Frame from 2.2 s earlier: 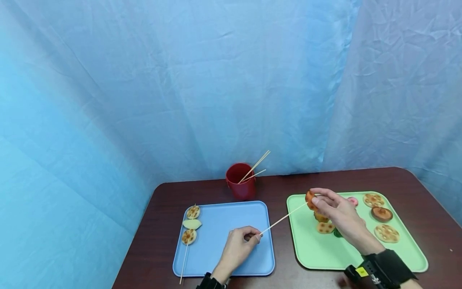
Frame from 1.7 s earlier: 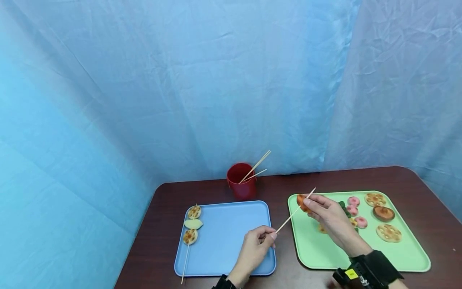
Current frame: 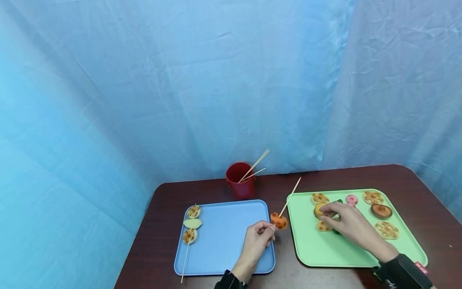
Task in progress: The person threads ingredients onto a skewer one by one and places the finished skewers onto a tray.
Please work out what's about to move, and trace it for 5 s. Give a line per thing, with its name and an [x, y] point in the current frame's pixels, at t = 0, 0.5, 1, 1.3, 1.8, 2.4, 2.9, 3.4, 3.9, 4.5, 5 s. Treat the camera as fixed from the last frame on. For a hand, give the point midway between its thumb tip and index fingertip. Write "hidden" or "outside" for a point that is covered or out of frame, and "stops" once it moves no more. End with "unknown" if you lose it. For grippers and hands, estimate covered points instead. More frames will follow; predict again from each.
bamboo skewer: [279, 215] [279, 217] [278, 217] [277, 217] [277, 218] [281, 220] [286, 222] stops
pale spotted potato slice: [323, 226] [323, 226] [323, 226] [324, 227] [315, 218] [314, 189] [314, 182] [311, 183] [310, 183] [306, 190] [297, 202]
right hand: [319, 214] [321, 222] [321, 224] [322, 228] [316, 220] [318, 187] [318, 178] [316, 180] [314, 181] [310, 185] [300, 197]

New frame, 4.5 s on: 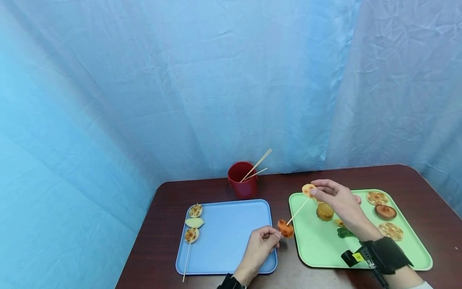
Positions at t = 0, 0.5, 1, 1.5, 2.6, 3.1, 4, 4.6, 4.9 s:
pale spotted potato slice: [309, 191] [300, 202] [291, 213] [288, 218] [284, 218] stops
round yellow food piece: [325, 211] [325, 211] [325, 211] [325, 211] [325, 211] [325, 211] [322, 216] [325, 205] [325, 197]
right hand: [312, 186] [302, 197] [294, 208] [293, 210] [322, 203] [322, 208] [317, 214] [318, 202] [322, 191]

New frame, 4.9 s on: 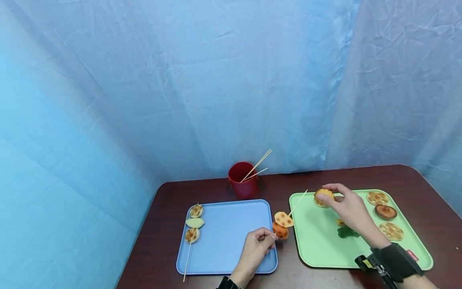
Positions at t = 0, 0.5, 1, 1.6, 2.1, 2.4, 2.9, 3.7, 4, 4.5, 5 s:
round yellow food piece: [324, 197] [320, 193] [318, 193] [316, 193] [308, 202] [303, 207] [300, 211] [297, 210] stops
right hand: [322, 191] [324, 185] [319, 185] [316, 184] [309, 192] [304, 199] [301, 202] [321, 188] [319, 192] [320, 199] [321, 201]

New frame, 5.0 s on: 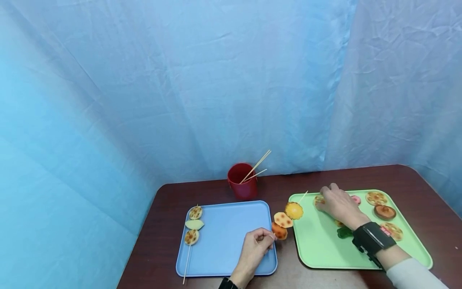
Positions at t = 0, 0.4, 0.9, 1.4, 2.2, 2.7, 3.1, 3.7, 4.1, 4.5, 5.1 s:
lotus root slice: [319, 201] [321, 203] [323, 194] [323, 187] [316, 187] [310, 195] [306, 198] [305, 198] [304, 199] [303, 201] [301, 202]
right hand: [320, 201] [319, 201] [321, 188] [323, 178] [316, 180] [310, 187] [308, 191] [307, 195] [306, 197] stops

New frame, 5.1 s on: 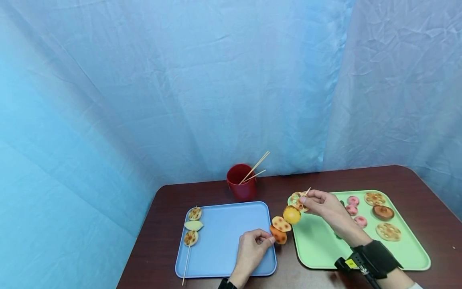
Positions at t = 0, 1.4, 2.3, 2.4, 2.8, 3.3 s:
bamboo skewer: [285, 222] [242, 226] [206, 237] [204, 238] [205, 241] [205, 243]
orange-red grilled meat piece: [279, 235] [240, 236] [206, 246] [204, 246] [205, 248] [208, 250]
pale spotted potato slice: [282, 224] [240, 224] [204, 235] [203, 235] [204, 238] [208, 238]
round yellow food piece: [292, 214] [249, 212] [208, 223] stops
lotus root slice: [298, 202] [254, 199] [209, 211] stops
left hand: [275, 238] [238, 243] [207, 253] [206, 254] [207, 256] [207, 229]
right hand: [303, 199] [318, 190] [318, 189] [318, 189] [317, 189] [320, 194]

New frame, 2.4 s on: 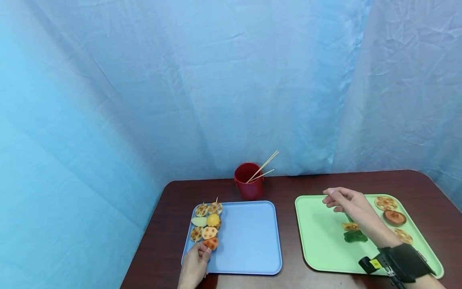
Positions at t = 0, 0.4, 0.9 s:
left hand: [212, 251] [212, 252] [214, 225]

